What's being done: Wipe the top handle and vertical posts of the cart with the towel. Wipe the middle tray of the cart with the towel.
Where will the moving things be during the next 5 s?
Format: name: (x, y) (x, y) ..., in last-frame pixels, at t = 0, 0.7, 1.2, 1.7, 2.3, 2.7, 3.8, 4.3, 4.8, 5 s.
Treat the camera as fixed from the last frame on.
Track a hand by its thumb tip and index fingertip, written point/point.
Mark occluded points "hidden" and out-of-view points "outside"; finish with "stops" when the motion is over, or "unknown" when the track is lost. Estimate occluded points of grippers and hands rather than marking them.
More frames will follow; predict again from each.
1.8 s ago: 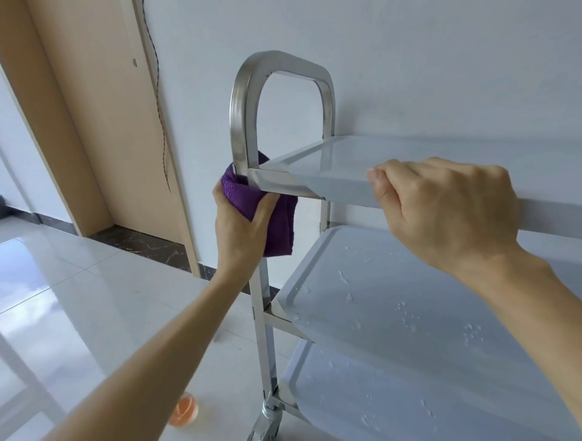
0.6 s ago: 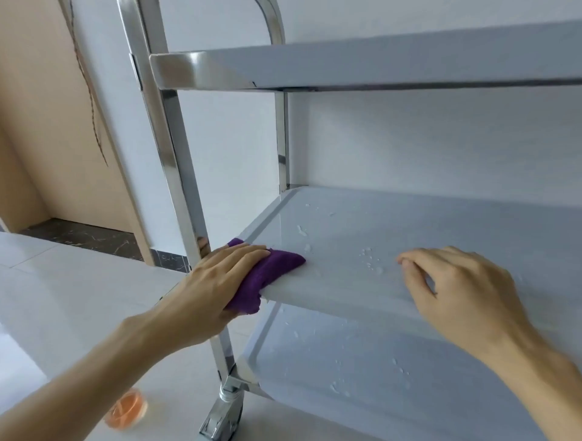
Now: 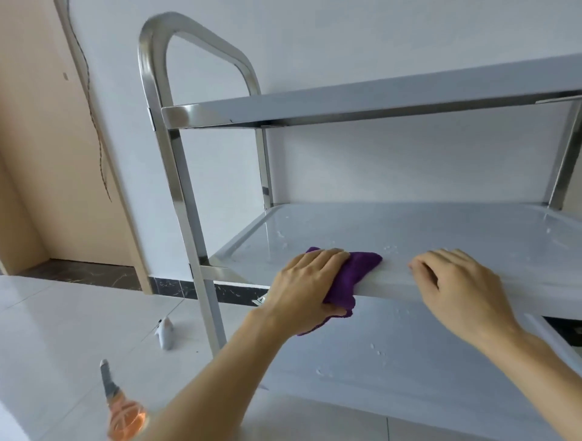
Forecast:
purple towel: (341, 280) (359, 284) (366, 304) (449, 311) (396, 298) (558, 317) (511, 333) outside outside outside
left hand: (350, 310)/(349, 253) (367, 315)/(361, 263) (355, 322)/(345, 238) (340, 304)/(340, 241) (313, 306)/(333, 265) (323, 290)/(347, 250) (433, 319)/(465, 275) (439, 320)/(476, 271) (531, 330)/(489, 276) (410, 265)/(401, 245)
right hand: (426, 270)/(425, 282) (423, 274)/(409, 282) (392, 256)/(384, 256) (429, 333)/(425, 262) (394, 313)/(381, 263) (558, 346)/(538, 279) (522, 364)/(498, 293) outside outside outside

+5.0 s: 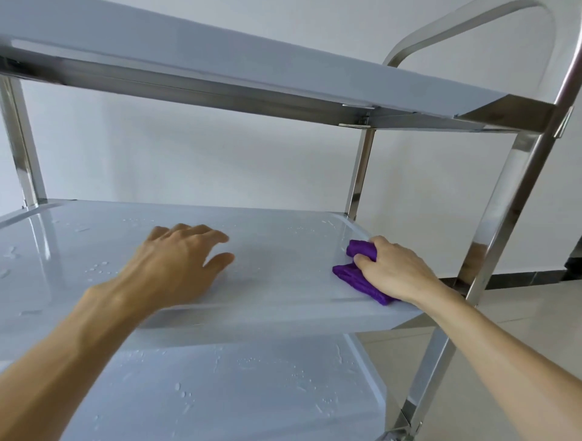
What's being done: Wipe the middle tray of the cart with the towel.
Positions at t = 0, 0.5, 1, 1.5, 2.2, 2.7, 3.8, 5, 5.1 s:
purple towel: (362, 271) (334, 275) (269, 250) (316, 226) (314, 253) (287, 289) (249, 275) (239, 225) (277, 232)
left hand: (236, 253)/(232, 235) (215, 259)/(222, 257) (224, 262)/(227, 264) (216, 275)/(215, 289) (236, 260)/(236, 265) (250, 240)/(258, 237) (260, 266)/(272, 244) (258, 210)/(260, 206) (296, 221)/(297, 215)
right hand: (355, 252)/(366, 248) (321, 266)/(309, 257) (263, 255)/(256, 242) (306, 216)/(303, 215) (301, 248)/(291, 236) (330, 241)/(309, 231) (322, 262)/(329, 279) (305, 267)/(296, 252) (308, 266)/(297, 251)

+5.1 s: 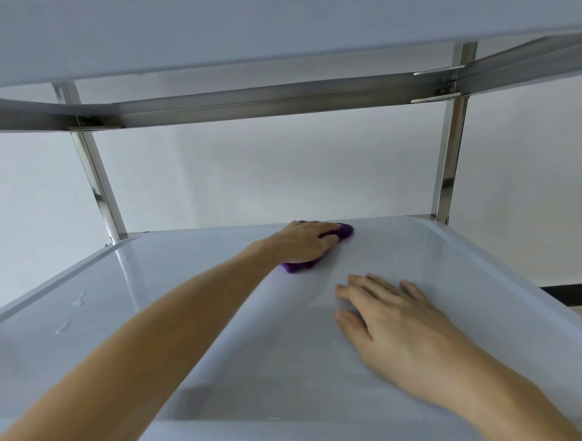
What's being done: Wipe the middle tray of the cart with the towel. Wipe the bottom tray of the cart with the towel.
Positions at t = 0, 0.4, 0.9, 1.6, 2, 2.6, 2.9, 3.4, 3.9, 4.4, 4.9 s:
purple towel: (316, 247) (194, 269) (151, 325) outside (68, 291) (142, 250) (152, 252) (88, 341) (203, 336) (173, 358) (569, 339)
left hand: (336, 234)/(341, 225) (204, 254)/(218, 240) (135, 323)/(168, 295) outside/(31, 311) (80, 277)/(88, 268) (153, 237)/(164, 229) (159, 246)/(175, 231) (113, 336)/(143, 311) (204, 302)/(216, 279) (118, 229)/(145, 225) (393, 327)/(405, 296)
right hand: (340, 302)/(331, 279) (348, 301)/(339, 291) (208, 305)/(222, 318) (211, 312)/(218, 299) (209, 312)/(214, 291) (213, 311)/(216, 279) (220, 302)/(218, 284) (227, 284)/(224, 288) (275, 268)/(257, 274) (143, 404)/(140, 333) (553, 362)/(507, 316)

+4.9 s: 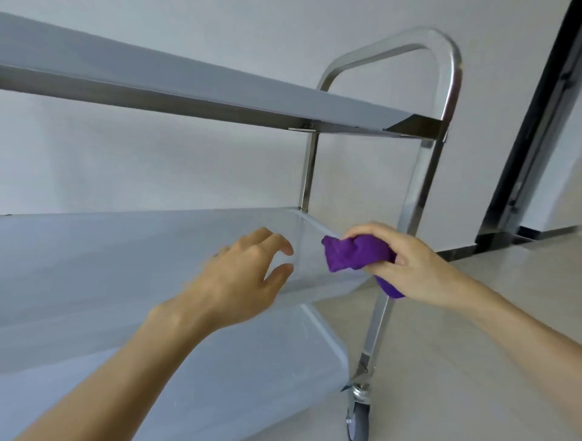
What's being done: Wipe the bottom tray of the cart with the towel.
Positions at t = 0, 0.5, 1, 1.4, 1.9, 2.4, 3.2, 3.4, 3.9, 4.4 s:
purple towel: (364, 257) (406, 202) (394, 198) (400, 219) (375, 304) (377, 290) (326, 346) (317, 348) (274, 359) (297, 335)
left hand: (291, 260)/(295, 245) (331, 292)/(334, 261) (280, 300)/(315, 271) (282, 295)/(311, 269) (290, 288)/(315, 265) (291, 285)/(315, 264) (245, 389)/(252, 360) (242, 385)/(241, 356) (230, 398)/(229, 376) (231, 401)/(231, 375)
right hand: (358, 268)/(341, 246) (402, 188)/(396, 182) (383, 203)/(398, 187) (390, 217)/(409, 185) (366, 310)/(382, 286) (363, 291)/(381, 273) (331, 363)/(311, 329) (335, 356)/(304, 348) (273, 372)/(279, 355) (294, 340)/(298, 331)

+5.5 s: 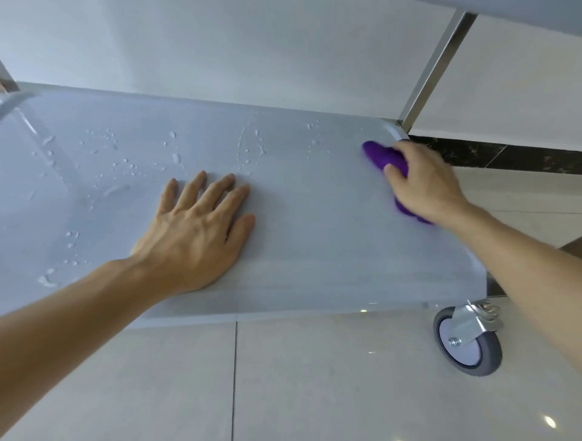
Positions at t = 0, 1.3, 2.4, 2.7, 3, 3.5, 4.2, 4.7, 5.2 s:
purple towel: (393, 173) (272, 194) (154, 245) (263, 298) (224, 305) (289, 297) (23, 292) outside (36, 285)
left hand: (248, 213)/(244, 181) (218, 194)/(219, 178) (149, 269)/(186, 230) (303, 328)/(286, 244) (214, 356)/(235, 274) (308, 351)/(298, 259) (108, 257)/(105, 208) outside (127, 257)/(113, 200)
right hand: (391, 165)/(392, 148) (277, 201)/(265, 175) (373, 231)/(360, 215) (342, 233)/(337, 210) (346, 230)/(339, 209) (344, 233)/(339, 209) (259, 229)/(263, 203) (239, 241)/(250, 210) (244, 242)/(253, 213)

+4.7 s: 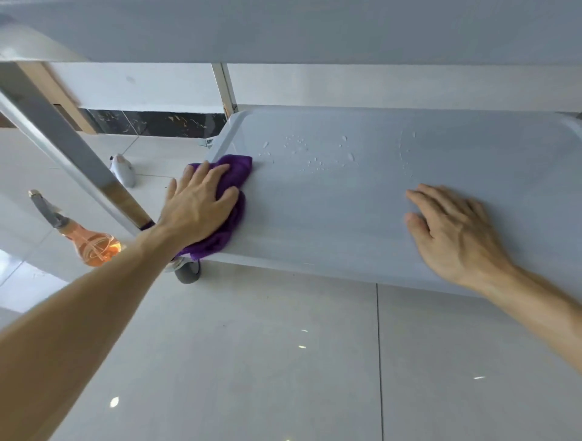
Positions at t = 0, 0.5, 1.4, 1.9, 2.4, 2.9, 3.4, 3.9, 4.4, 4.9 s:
purple towel: (216, 205) (294, 230) (293, 228) (266, 161) (258, 156) (372, 152) (332, 135) (387, 173) (435, 160) (376, 127)
left hand: (236, 188)/(226, 167) (332, 221)/(319, 182) (314, 218)/(313, 182) (289, 153)/(278, 135) (267, 144)/(270, 128) (394, 155)/(392, 131) (343, 128)/(340, 121) (361, 141)/(373, 125) (344, 153)/(345, 144) (342, 155)/(344, 142)
right hand: (413, 217)/(412, 195) (416, 218)/(415, 198) (416, 217)/(414, 197) (413, 215)/(414, 198) (415, 219)/(416, 201) (415, 219)/(416, 200) (412, 221)/(413, 203) (436, 185)/(435, 175) (430, 161)/(447, 132) (366, 130)/(367, 112)

